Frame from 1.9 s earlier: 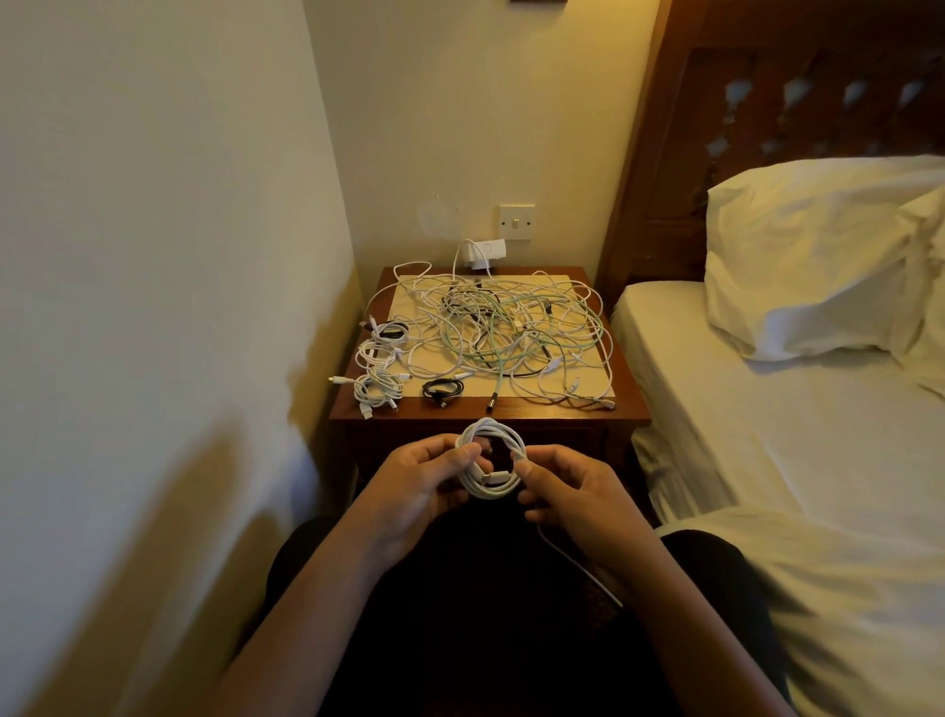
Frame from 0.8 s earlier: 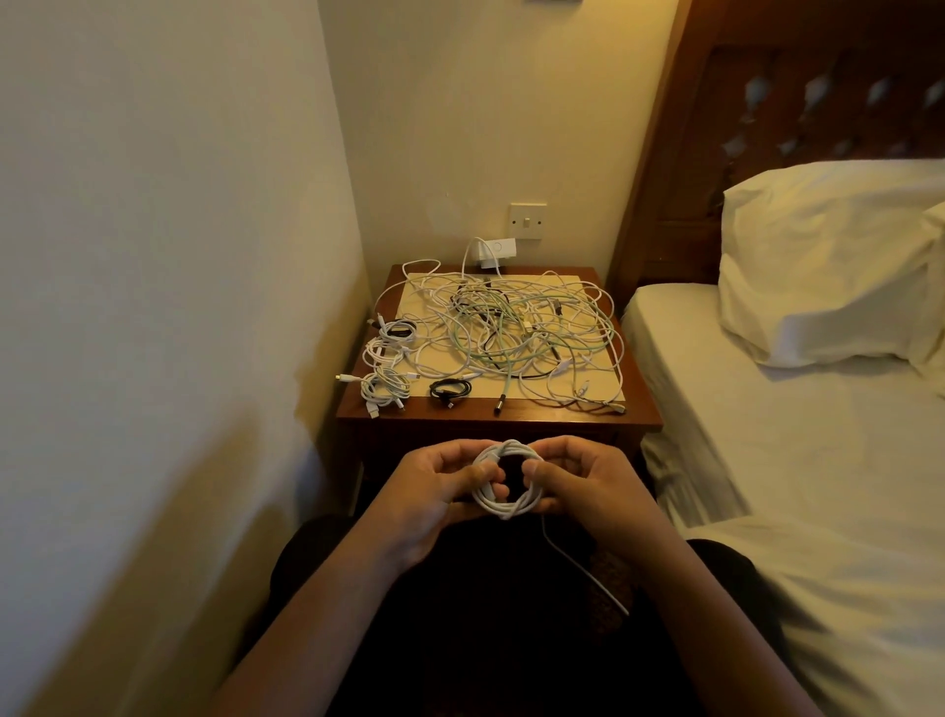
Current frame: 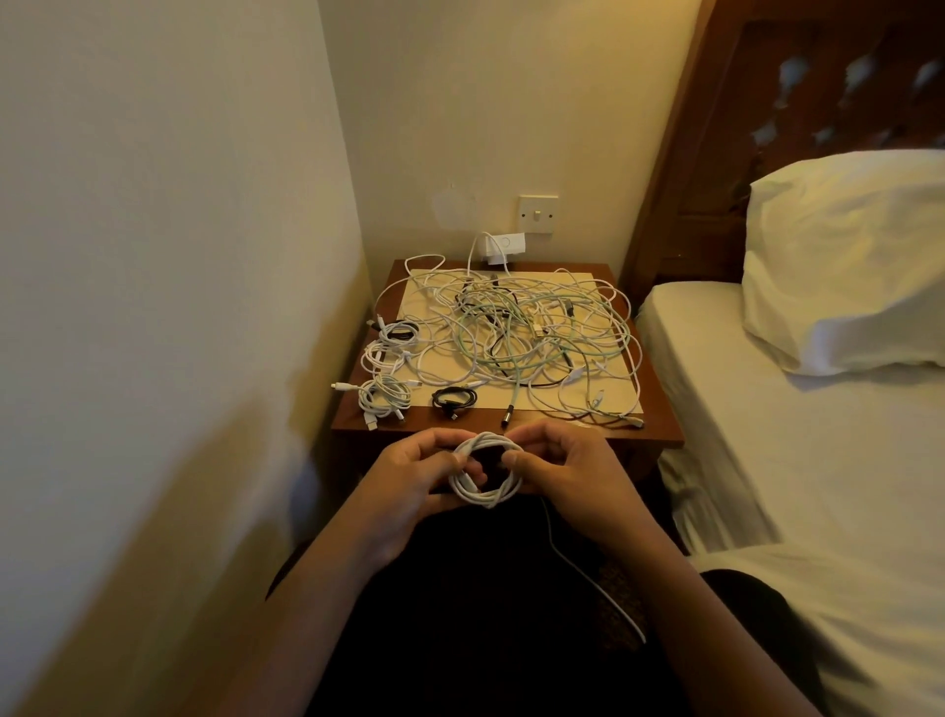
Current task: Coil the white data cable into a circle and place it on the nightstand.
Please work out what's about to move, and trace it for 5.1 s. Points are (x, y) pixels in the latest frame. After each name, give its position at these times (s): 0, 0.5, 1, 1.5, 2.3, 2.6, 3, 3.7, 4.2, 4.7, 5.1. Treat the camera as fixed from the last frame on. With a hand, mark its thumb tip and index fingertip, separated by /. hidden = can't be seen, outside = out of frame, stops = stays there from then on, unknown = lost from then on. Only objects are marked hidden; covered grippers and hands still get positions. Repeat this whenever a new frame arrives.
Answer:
white data cable: (486, 469) (414, 362) (403, 382) stops
white data cable: hidden hidden (474, 337) (457, 238) outside outside outside (629, 382) (603, 421) (581, 419) (533, 410)
left hand: (463, 458)/(478, 441) (397, 358)/(408, 344) (400, 354)/(403, 356) (375, 311)/(378, 305) (629, 254)/(629, 252) (601, 108)/(605, 110) (764, 21)/(740, 9) (609, 328)/(593, 353) (471, 397)/(484, 420) (448, 459)/(449, 499) (301, 333)/(355, 358)
right hand: (507, 455)/(502, 439) (498, 370)/(495, 364) (464, 338)/(475, 330) (467, 221)/(460, 231) outside outside (813, 301)/(756, 232) (617, 395)/(613, 324) (656, 461)/(640, 409) (654, 392)/(637, 410) (676, 475)/(671, 489)

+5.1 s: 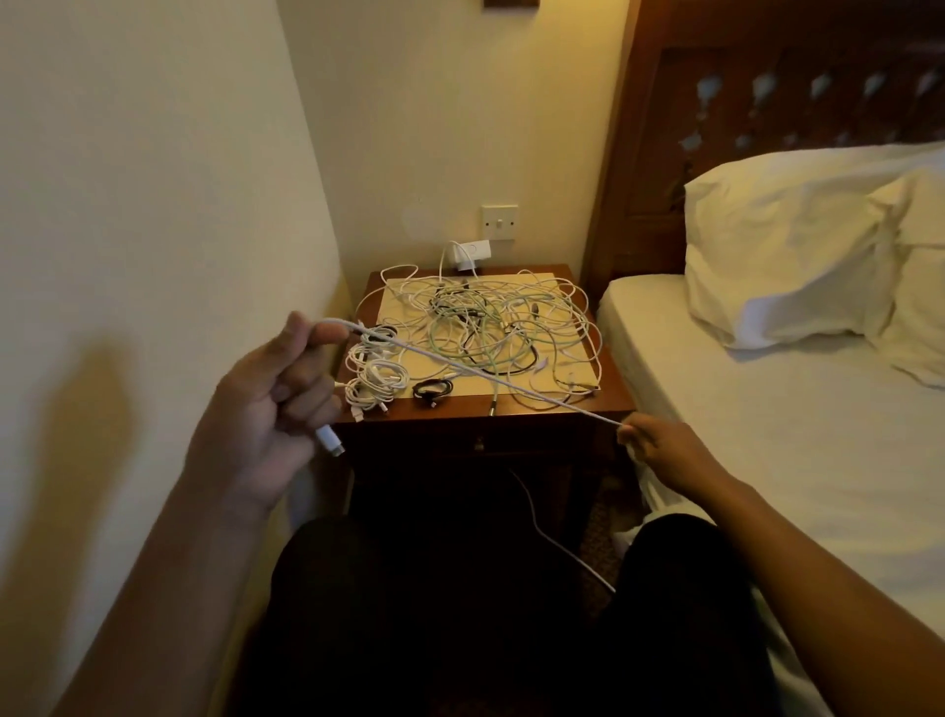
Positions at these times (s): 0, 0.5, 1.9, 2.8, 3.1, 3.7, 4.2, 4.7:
white data cable: (495, 380) (513, 446) (451, 457) (416, 365) (372, 324) (483, 411) (425, 398) (442, 457)
left hand: (300, 320)/(345, 333) (473, 434)/(494, 454) (462, 388)/(479, 372) (285, 336)/(310, 332) (282, 286)/(315, 278) (464, 366)/(494, 393) (420, 340)/(441, 338) (434, 410)/(475, 446)
right hand: (627, 435)/(623, 447) (517, 449)/(504, 461) (443, 499)/(437, 511) (599, 431)/(581, 437) (621, 473)/(597, 460) (527, 436)/(513, 367) (442, 502)/(427, 500) (510, 415)/(496, 423)

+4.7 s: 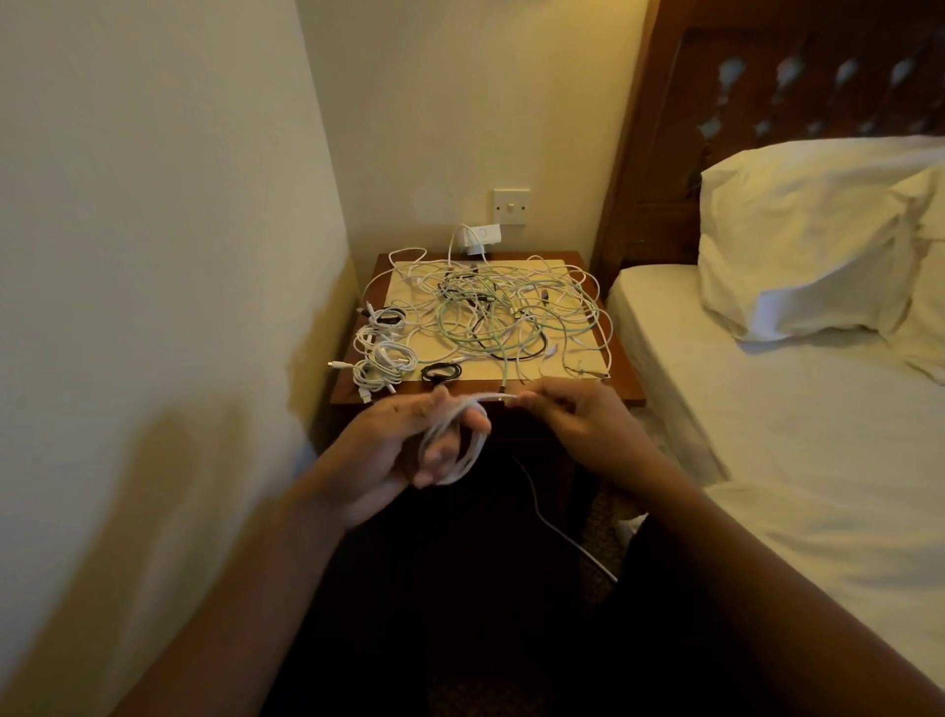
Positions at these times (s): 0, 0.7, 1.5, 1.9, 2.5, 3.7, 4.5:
white data cable: (455, 438) (469, 445) (472, 464) (479, 468) (504, 474) (454, 445) (504, 458)
left hand: (449, 389)/(489, 427) (461, 426)/(474, 462) (460, 423)/(477, 450) (466, 426)/(480, 457) (481, 450)/(504, 442) (438, 417)/(447, 413) (478, 453)/(488, 446)
right hand: (524, 398)/(508, 405) (563, 410)/(546, 403) (549, 436)/(541, 427) (527, 484)/(506, 444) (527, 459)/(517, 446) (518, 489)/(503, 479) (527, 465)/(507, 456)

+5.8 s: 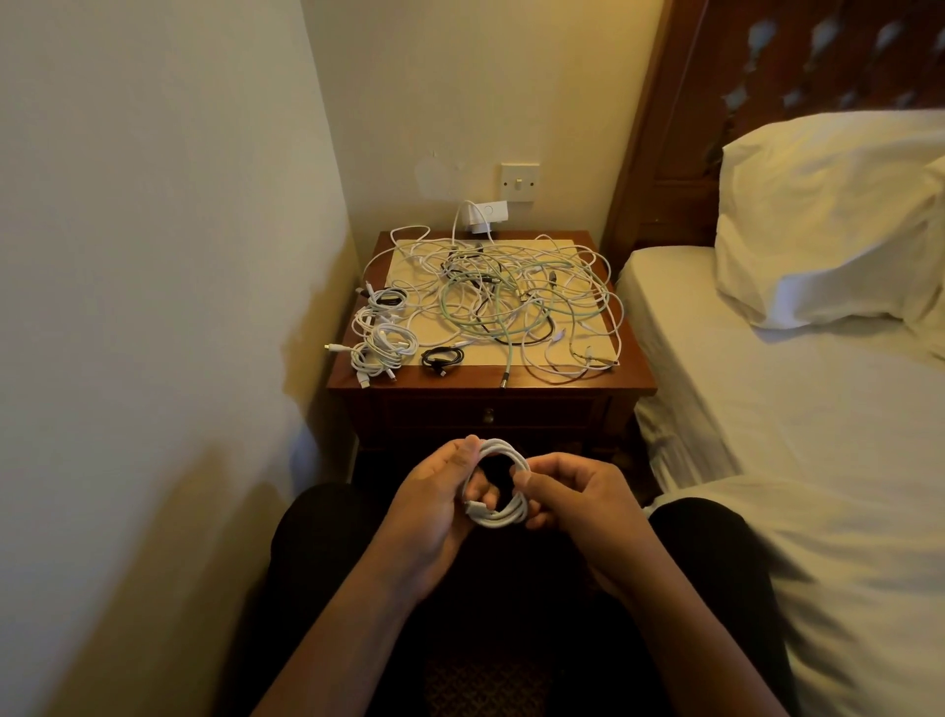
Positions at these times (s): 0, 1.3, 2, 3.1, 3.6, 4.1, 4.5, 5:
white data cable: (495, 483) (442, 348) (444, 358) stops
off-white data cable: hidden (547, 289) (549, 132) outside (615, 191) (640, 150) (562, 266) (531, 271)
left hand: (476, 441)/(507, 452) (432, 335)/(431, 339) (469, 217)/(450, 196) (548, 52)/(542, 59) (598, 176)/(594, 174) (461, 213)/(452, 222) (529, 205)/(528, 229) (490, 287)/(484, 335)
right hand: (517, 474)/(508, 474) (548, 284)/(550, 278) (604, 97)/(599, 92) outside/(733, 51) (605, 248)/(608, 203) (705, 152)/(661, 189) (592, 282)/(578, 204) (544, 235)/(533, 257)

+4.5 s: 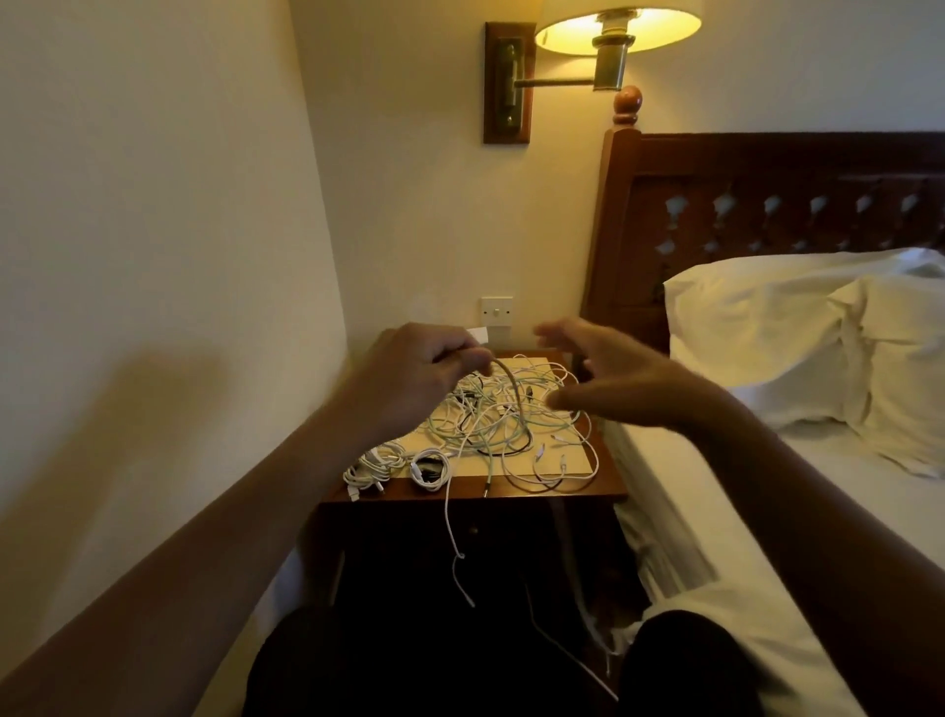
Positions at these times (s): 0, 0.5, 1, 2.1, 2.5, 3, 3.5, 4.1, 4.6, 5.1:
off-white data cable: (517, 396) (494, 400) (498, 460) (490, 554) (481, 564) (436, 579) (443, 537) (452, 577) (439, 575) (442, 566)
left hand: (489, 353)/(490, 369) (462, 414)/(458, 452) (369, 457)/(380, 497) (444, 513)/(455, 551) (451, 572)/(457, 606) (451, 504)/(465, 505) (418, 520)/(469, 520) (449, 561)/(476, 592) (423, 538)/(446, 560) (421, 532)/(442, 550)
right hand: (544, 406)/(530, 346) (504, 371)/(497, 387) (608, 470)/(599, 489) (492, 564)/(490, 575) (502, 538)/(498, 538) (427, 618)/(430, 639) (473, 541)/(460, 550) (470, 551)/(472, 552) (459, 568)/(451, 571) (475, 550)/(464, 561)

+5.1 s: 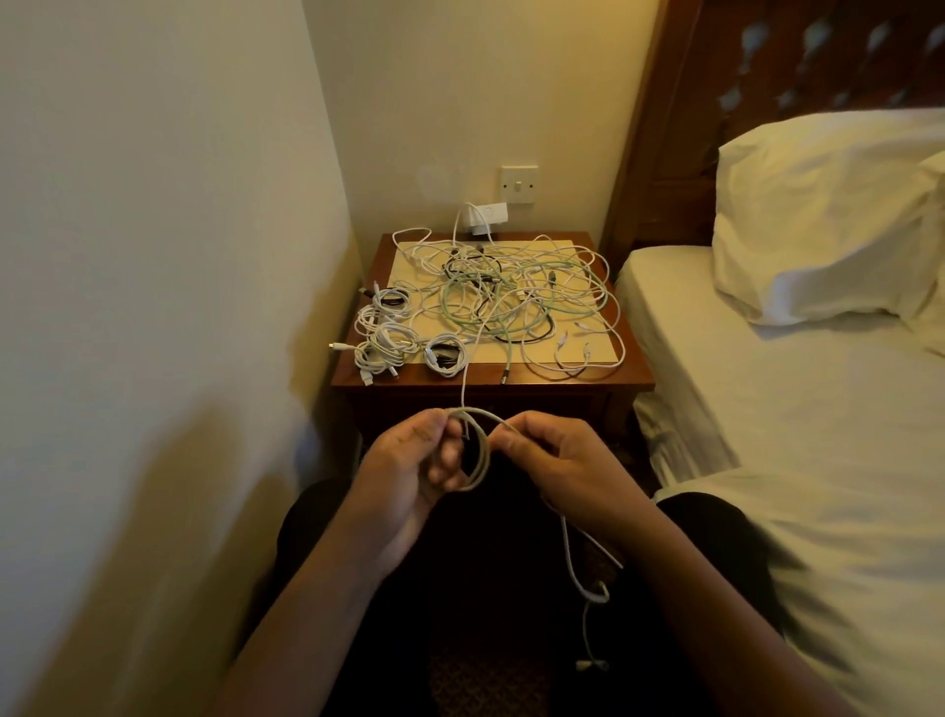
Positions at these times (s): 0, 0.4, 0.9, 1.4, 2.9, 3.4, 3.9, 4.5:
off-white data cable: (462, 448) (427, 395) (433, 451) (385, 406) (384, 417) (427, 413) (464, 472) (466, 464)
left hand: (439, 414)/(462, 432) (419, 342)/(441, 351) (442, 413)/(442, 448) (377, 358)/(391, 392) (380, 373)/(392, 408) (413, 372)/(442, 393) (466, 447)/(489, 485) (434, 435)/(468, 452)
right hand: (497, 433)/(486, 444) (444, 498)/(440, 506) (521, 406)/(508, 417) (576, 438)/(567, 450) (584, 476)/(577, 444) (478, 457)/(463, 469) (478, 448)/(475, 453) (518, 484)/(502, 474)

